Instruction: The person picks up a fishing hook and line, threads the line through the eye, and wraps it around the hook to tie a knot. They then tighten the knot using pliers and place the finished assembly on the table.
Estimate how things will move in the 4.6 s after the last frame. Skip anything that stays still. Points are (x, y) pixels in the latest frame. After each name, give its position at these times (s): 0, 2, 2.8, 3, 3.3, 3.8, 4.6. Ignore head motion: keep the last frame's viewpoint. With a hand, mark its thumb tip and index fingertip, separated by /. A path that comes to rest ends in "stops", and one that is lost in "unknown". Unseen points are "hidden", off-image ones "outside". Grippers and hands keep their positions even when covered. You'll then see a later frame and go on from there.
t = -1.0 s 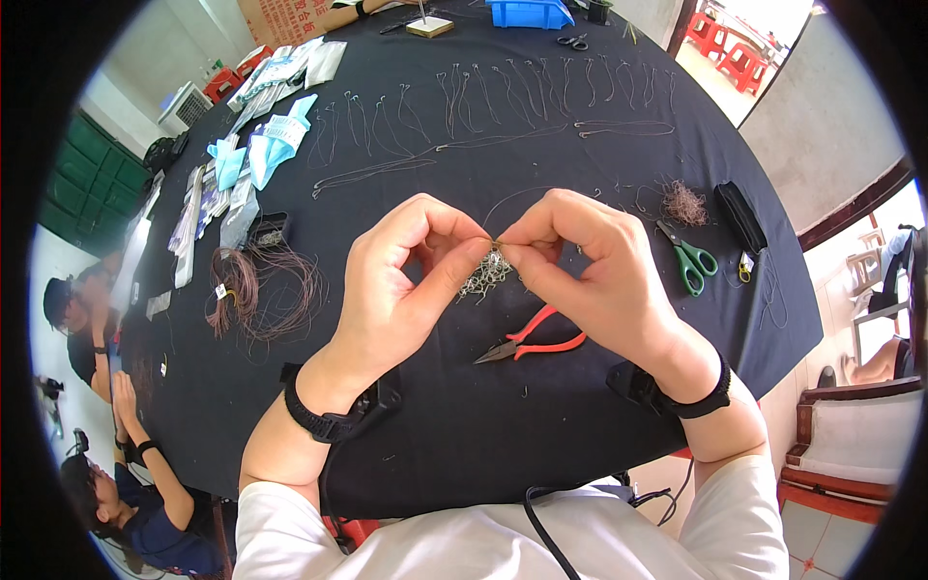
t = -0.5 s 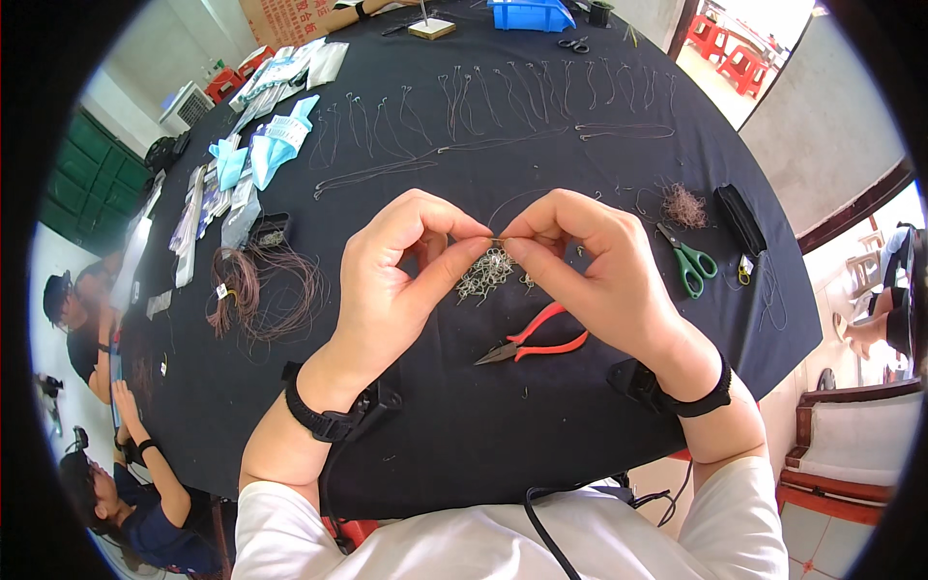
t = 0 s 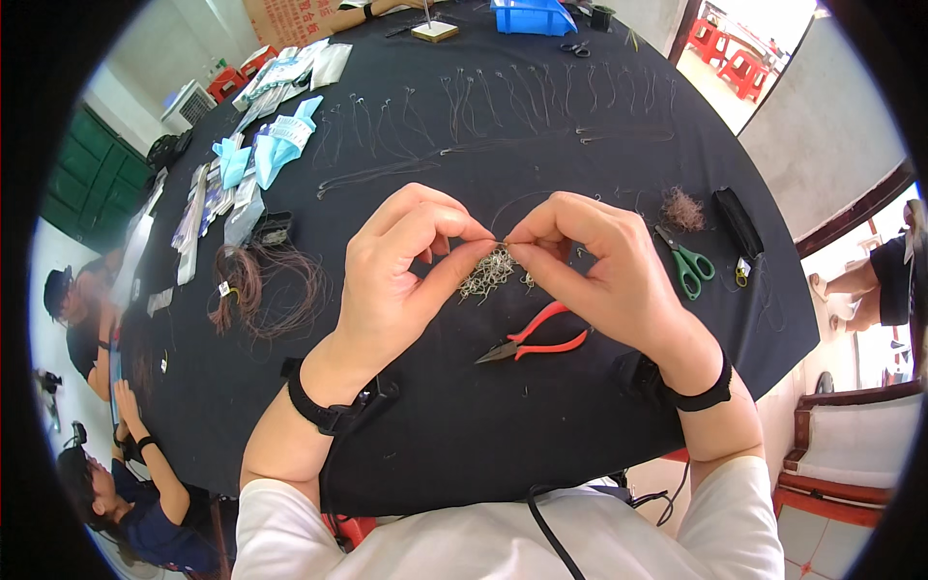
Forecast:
fishing hook with thin brown line: (500, 241) (578, 210) (575, 216) (599, 164) (504, 197) (490, 179) (490, 179)
left hand: (479, 250)/(480, 233) (535, 236)/(537, 238) (541, 240)/(539, 243) (517, 210)/(514, 215) (484, 198)/(478, 198) (472, 192)/(466, 186) (475, 185)/(450, 142)

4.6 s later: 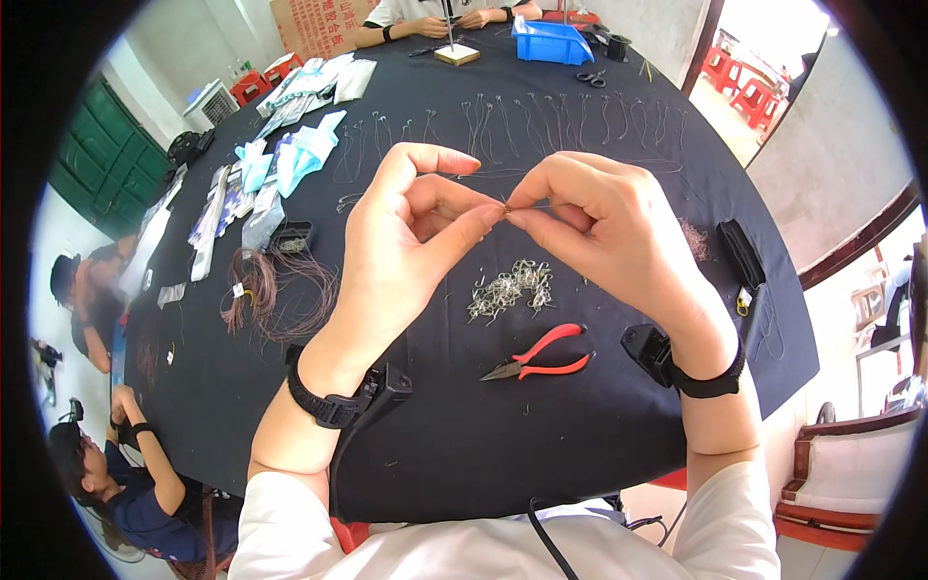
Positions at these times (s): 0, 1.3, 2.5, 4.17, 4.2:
fishing hook with thin brown line: (506, 207) (558, 158) (506, 231) (469, 190) (469, 188)
left hand: (492, 212)/(470, 169) (467, 192)/(463, 190) (460, 240)/(462, 245) (454, 229)/(468, 242) (455, 229)/(469, 242)
right hand: (534, 219)/(540, 204) (700, 137)/(697, 135) (593, 214)/(613, 206) (483, 175)/(498, 175) (485, 181)/(502, 180)

